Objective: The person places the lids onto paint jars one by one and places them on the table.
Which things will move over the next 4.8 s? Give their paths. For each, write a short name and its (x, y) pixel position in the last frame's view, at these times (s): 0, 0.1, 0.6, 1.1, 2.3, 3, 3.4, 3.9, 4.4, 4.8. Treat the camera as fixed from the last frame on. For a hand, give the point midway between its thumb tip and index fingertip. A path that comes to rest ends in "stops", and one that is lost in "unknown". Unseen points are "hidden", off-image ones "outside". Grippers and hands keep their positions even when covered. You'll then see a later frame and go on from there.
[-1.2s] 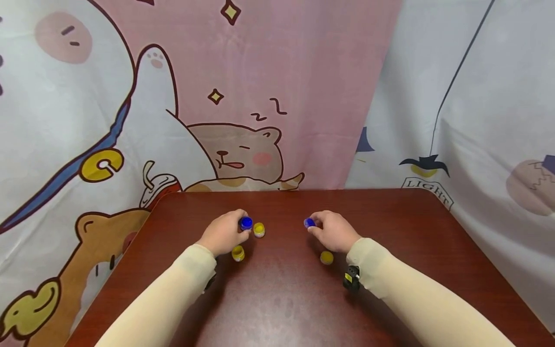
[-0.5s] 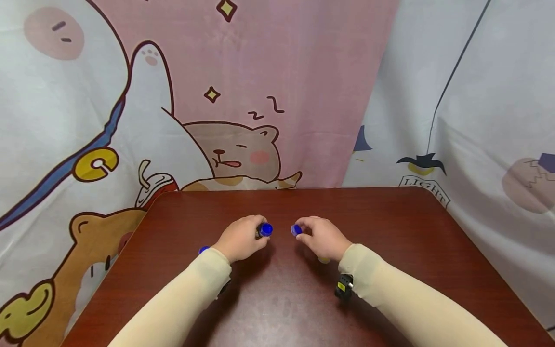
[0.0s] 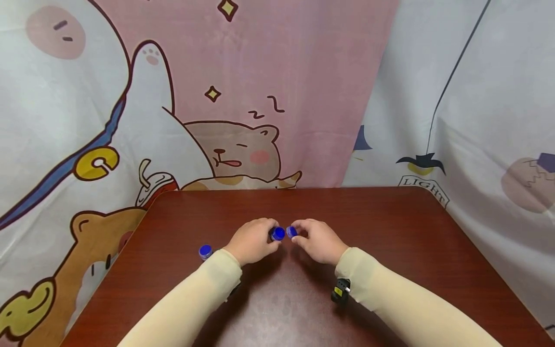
small blue paint jar: (277, 234) (279, 234) (282, 237) (283, 239) (284, 241) stops
left hand: (282, 238) (282, 239) (287, 240) (288, 242) (290, 244) stops

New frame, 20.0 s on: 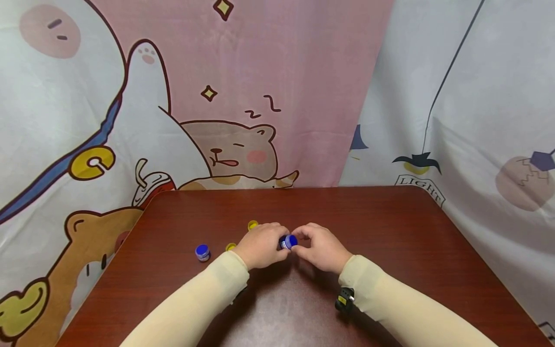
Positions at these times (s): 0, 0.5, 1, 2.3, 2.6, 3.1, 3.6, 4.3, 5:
small blue paint jar: (284, 243) (284, 243) (285, 243) (285, 241) (277, 235) (256, 228) (229, 224) (212, 231) (213, 234)
blue jar lid: (292, 241) (292, 241) (293, 240) (291, 238) (282, 233) (260, 224) (230, 220) (212, 227) (213, 231)
left hand: (292, 247) (291, 247) (292, 246) (290, 245) (284, 238) (265, 230) (235, 223) (216, 231) (216, 237)
right hand: (294, 245) (293, 245) (294, 245) (294, 243) (303, 234) (320, 228) (340, 223) unknown

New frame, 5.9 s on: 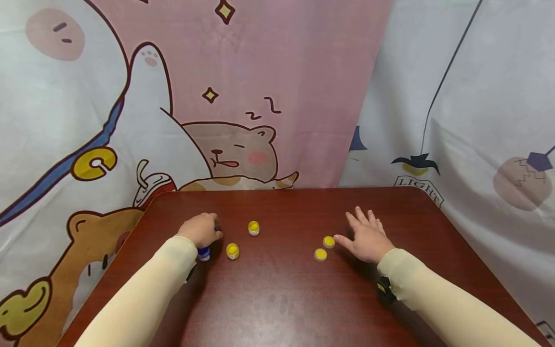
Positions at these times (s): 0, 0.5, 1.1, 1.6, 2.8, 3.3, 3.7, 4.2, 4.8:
small yellow paint jar: (232, 252) (232, 252) (236, 251) (235, 252) (248, 250) (251, 251) (260, 251) (273, 251) (280, 254)
yellow jar lid: (321, 254) (321, 254) (321, 254) (321, 254) (319, 254) (319, 254) (312, 246) (295, 248) (288, 251)
left hand: (221, 231) (238, 226) (241, 257) (237, 254) (252, 255) (255, 257) (263, 257) (277, 257) (285, 260)

